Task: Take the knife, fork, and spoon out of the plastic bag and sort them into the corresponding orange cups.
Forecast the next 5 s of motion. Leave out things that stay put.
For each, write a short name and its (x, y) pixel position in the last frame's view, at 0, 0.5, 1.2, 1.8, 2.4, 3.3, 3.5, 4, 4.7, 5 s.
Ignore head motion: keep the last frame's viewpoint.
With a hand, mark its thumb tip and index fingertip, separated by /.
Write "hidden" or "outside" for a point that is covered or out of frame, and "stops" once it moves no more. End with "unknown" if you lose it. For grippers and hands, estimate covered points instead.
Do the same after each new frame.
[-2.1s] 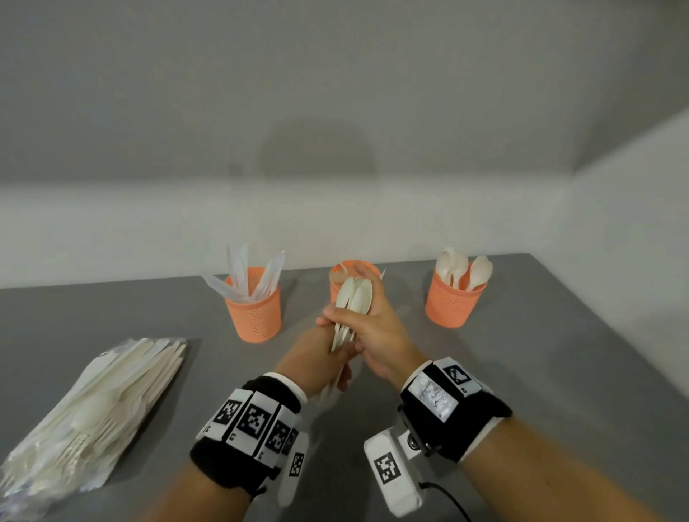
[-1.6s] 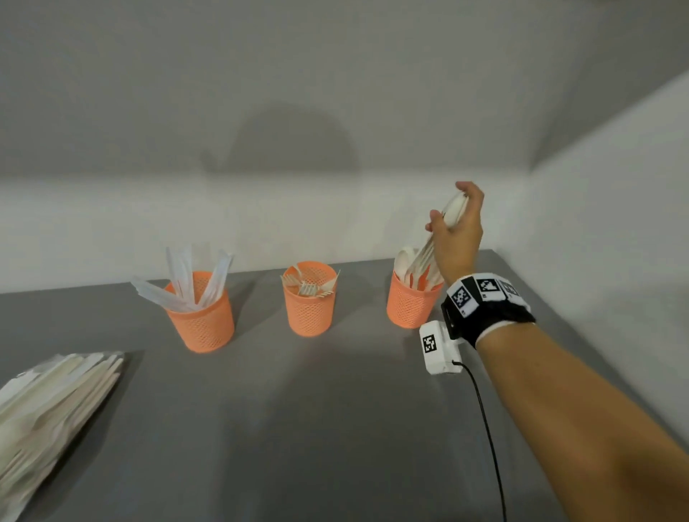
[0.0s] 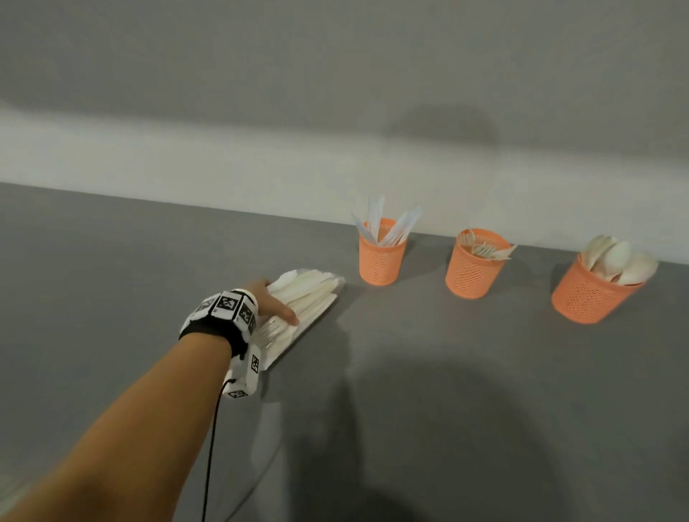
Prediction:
clear zip bag of plastic cutlery: (291, 310) (457, 349) (477, 377) (478, 377) (472, 376) (460, 374) (463, 365) (460, 367) (453, 367) (450, 373)
left hand: (296, 323)/(270, 289) (432, 380)/(462, 330) (432, 314)/(440, 304) (422, 317)/(423, 325) (408, 322)/(411, 313) (410, 343)/(417, 321) (405, 328)/(413, 319) (426, 391)/(431, 315) (412, 383)/(420, 311) (405, 388)/(414, 323)

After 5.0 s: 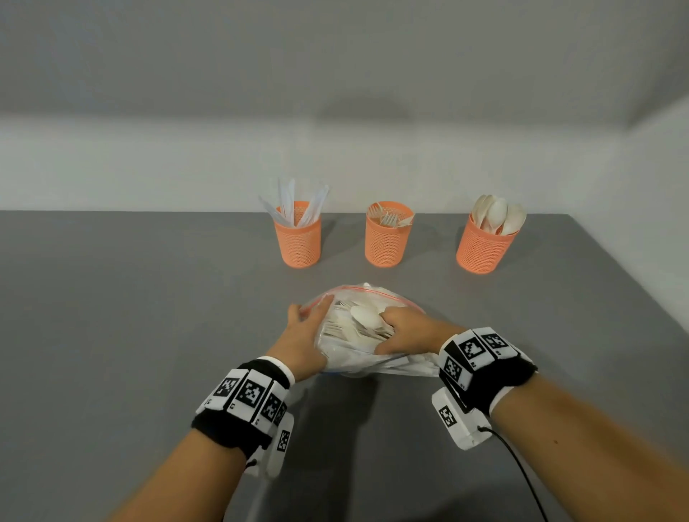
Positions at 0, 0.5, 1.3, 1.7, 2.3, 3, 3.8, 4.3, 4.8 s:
clear zip bag of plastic cutlery: (366, 334) (362, 337) (364, 354) stops
bunch of mixed white plastic cutlery: (360, 323) (351, 326) (362, 315) (401, 262) (403, 252) (354, 239) (311, 229) (306, 223) (297, 224)
few white plastic knives: hidden hidden hidden hidden hidden hidden (378, 196) (339, 203) (335, 209)
left hand: (325, 355)/(329, 294) (312, 342)/(318, 296) (304, 316)/(314, 283) (363, 348)/(338, 294) (405, 318)/(399, 241) (369, 247)/(381, 255) (330, 233)/(333, 236) (329, 232)/(333, 235) (316, 221)/(324, 219)
right hand: (374, 350)/(378, 335) (367, 351)/(358, 330) (364, 342)/(358, 314) (383, 262)/(387, 250) (377, 256)/(373, 243) (368, 232)/(361, 252) (376, 191)/(368, 187) (322, 208)/(324, 214) (326, 209)/(317, 213)

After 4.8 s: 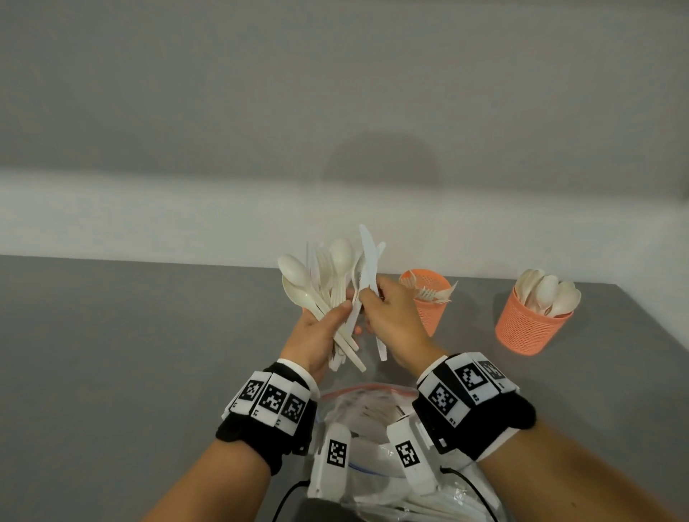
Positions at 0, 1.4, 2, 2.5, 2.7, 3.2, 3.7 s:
bunch of mixed white plastic cutlery: (328, 303) (295, 287) (336, 286) (337, 284) (340, 284) (344, 289) (343, 291)
few white plastic knives: (371, 288) (335, 271) hidden hidden hidden hidden hidden
bunch of white plastic forks: hidden hidden hidden (376, 267) (375, 272) (389, 272) (457, 235)
left hand: (350, 302)/(358, 298) (317, 289)/(324, 291) (362, 292)/(367, 287) (363, 289)/(369, 295) (361, 292)/(366, 305) (353, 264)/(380, 267) (352, 282)/(357, 279)
right hand: (362, 289)/(352, 294) (352, 235)/(353, 209) (360, 261)/(367, 275) (338, 265)/(352, 267) (340, 261)/(342, 260) (375, 248)/(362, 260) (457, 200)/(449, 205)

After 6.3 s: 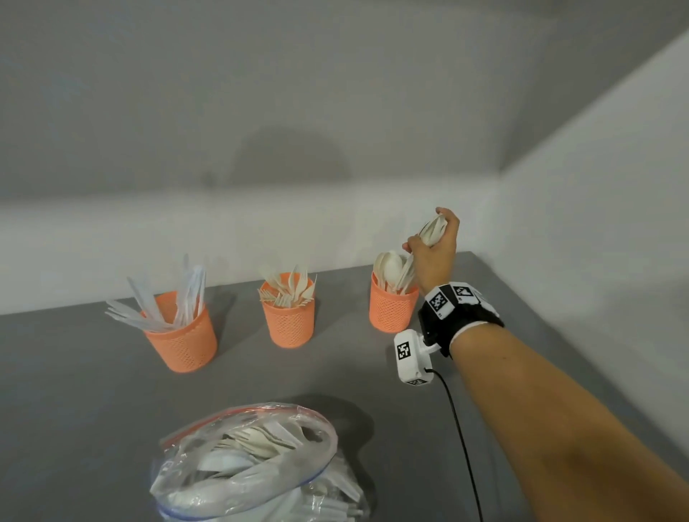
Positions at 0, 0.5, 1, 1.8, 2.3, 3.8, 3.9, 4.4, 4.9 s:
clear zip bag of plastic cutlery: (256, 468) (256, 468) (256, 455) (255, 437) (251, 446) stops
bunch of mixed white plastic cutlery: hidden hidden hidden (248, 413) (234, 421) (212, 374) (212, 376) (187, 366) (174, 369)

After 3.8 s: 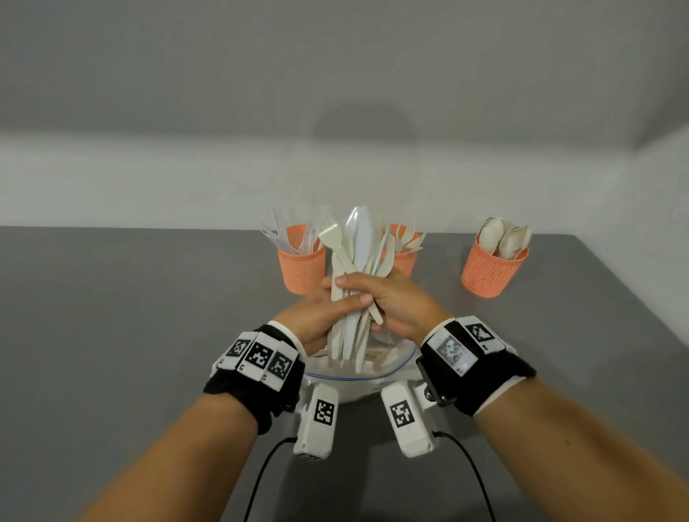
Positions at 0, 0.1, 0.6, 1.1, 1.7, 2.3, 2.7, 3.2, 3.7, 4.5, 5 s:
bunch of mixed white plastic cutlery: (354, 285) (355, 287) (332, 277) (321, 278) (310, 267) (307, 275) (304, 270) (298, 276) (307, 279) (254, 253) (245, 245)
bunch of white plastic knives: hidden hidden hidden hidden hidden (344, 256) (345, 265) (335, 271) (338, 277) (351, 178) (304, 223)
left hand: (378, 297)/(380, 285) (373, 301)/(383, 299) (359, 287)/(363, 272) (349, 288)/(347, 281) (345, 268)/(334, 252) (337, 266)/(342, 256) (339, 282)/(337, 253) (332, 295)/(344, 276) (325, 282)/(342, 279) (281, 250)/(283, 246) (272, 243)/(278, 238)
right hand: (336, 280)/(329, 274) (340, 283)/(336, 275) (341, 276)/(377, 218) (355, 272)/(373, 218) (341, 250)/(339, 244) (343, 246)/(330, 250) (300, 264)/(310, 264) (302, 272)/(306, 279) (321, 268)/(314, 283) (347, 165)/(339, 169) (300, 207)/(294, 210)

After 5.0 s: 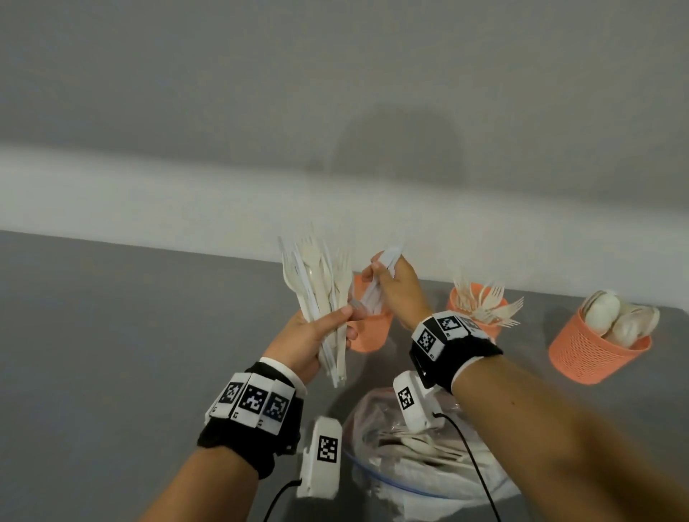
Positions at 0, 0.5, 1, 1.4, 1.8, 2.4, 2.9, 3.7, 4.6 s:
bunch of mixed white plastic cutlery: (321, 307) (332, 303) (343, 314) (336, 311) (344, 304) (341, 308) (339, 292) (346, 300) (305, 297)
bunch of white plastic knives: hidden hidden (375, 304) (398, 275) (373, 280) (385, 303) (363, 279) (375, 308) (372, 280)
left hand: (352, 308)/(359, 302) (356, 305)/(365, 306) (375, 318)/(387, 308) (361, 306)/(368, 304) (368, 314)/(374, 281) (366, 295)/(378, 292) (364, 298)/(374, 282) (388, 320)/(380, 291) (324, 289)/(323, 279)
right hand: (376, 260)/(370, 263) (358, 260)/(357, 256) (379, 271)/(382, 283) (408, 245)/(397, 244) (346, 290)/(356, 290) (365, 289)/(359, 296) (320, 291)/(346, 285) (362, 287)/(354, 287) (372, 259)/(370, 249)

